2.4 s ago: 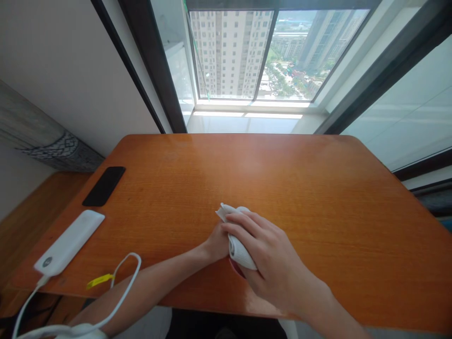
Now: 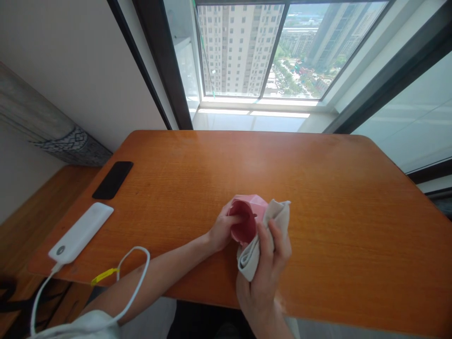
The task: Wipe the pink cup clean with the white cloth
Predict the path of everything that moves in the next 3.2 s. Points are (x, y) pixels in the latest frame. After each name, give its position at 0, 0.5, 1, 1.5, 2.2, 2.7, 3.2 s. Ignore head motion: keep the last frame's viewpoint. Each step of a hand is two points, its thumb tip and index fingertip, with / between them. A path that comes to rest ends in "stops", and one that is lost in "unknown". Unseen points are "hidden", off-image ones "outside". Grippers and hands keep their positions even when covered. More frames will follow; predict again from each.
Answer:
pink faceted cup: (249, 219) (239, 225) (240, 223) (241, 222) (242, 232) (260, 216) (246, 215)
white cloth: (266, 237) (251, 223) (253, 229) (256, 236) (248, 216) (284, 222) (277, 224)
right hand: (249, 248)/(263, 226) (250, 242)/(241, 211) (249, 246)/(239, 215) (251, 252)/(244, 221) (247, 227)/(234, 203) (269, 227)/(285, 204) (274, 232)/(293, 204)

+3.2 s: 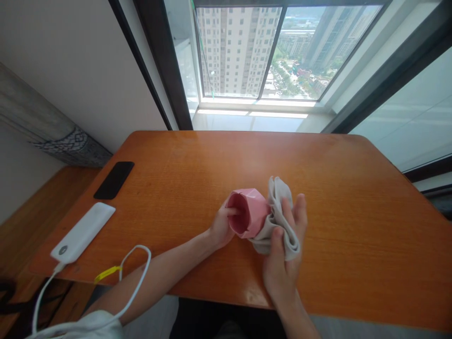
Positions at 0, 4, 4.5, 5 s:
pink faceted cup: (247, 213) (201, 176) (215, 195) (228, 213)
white cloth: (278, 221) (209, 196) (225, 185) (227, 192)
left hand: (244, 212)/(246, 199) (229, 195)/(222, 186) unknown
right hand: (276, 229)/(294, 201) (217, 217)/(199, 201) (227, 206)/(217, 176) (230, 206)/(215, 186)

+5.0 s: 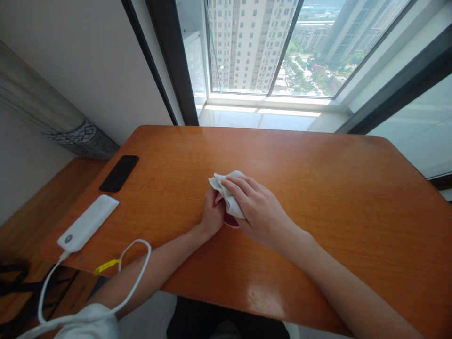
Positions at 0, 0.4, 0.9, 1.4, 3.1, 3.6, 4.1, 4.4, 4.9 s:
pink faceted cup: (230, 213) (234, 219) (240, 184) (237, 188) (207, 181) (224, 186) (228, 190) (211, 181) (216, 181)
white cloth: (230, 192) (234, 197) (259, 176) (246, 209) (239, 194) (243, 194) (244, 199) (238, 195) (239, 193)
left hand: (229, 196)/(227, 191) (236, 201)/(233, 203) (239, 199)/(221, 172) (250, 211)/(225, 168) (205, 188)/(194, 163) (230, 188)/(214, 168) (234, 198)/(218, 170) (206, 185)/(198, 164) (200, 178)/(213, 171)
right hand: (232, 206)/(218, 185) (239, 214)/(221, 190) (254, 172)/(249, 161) (237, 187)/(234, 186) (251, 176)/(233, 177) (250, 174)/(233, 177) (248, 176)/(231, 180) (249, 176)/(233, 178) (250, 176)/(232, 175)

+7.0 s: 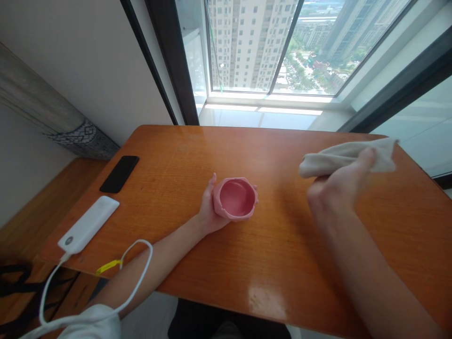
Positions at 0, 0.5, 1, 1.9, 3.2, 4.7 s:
pink faceted cup: (236, 199) (234, 202) (223, 194) (204, 182) (224, 183) (237, 188)
white cloth: (346, 157) (239, 179) (228, 190) (222, 186) (221, 219) (260, 180)
left hand: (218, 172)/(248, 181) (220, 173)/(239, 183) (232, 184)/(230, 178) (205, 174)/(219, 170) (211, 176)/(228, 183) (227, 179)/(235, 178)
right hand: (369, 150)/(348, 150) (241, 176)/(225, 177) (221, 215)/(207, 200) (233, 211)/(220, 196) (215, 240)/(211, 232) (253, 169)/(245, 173)

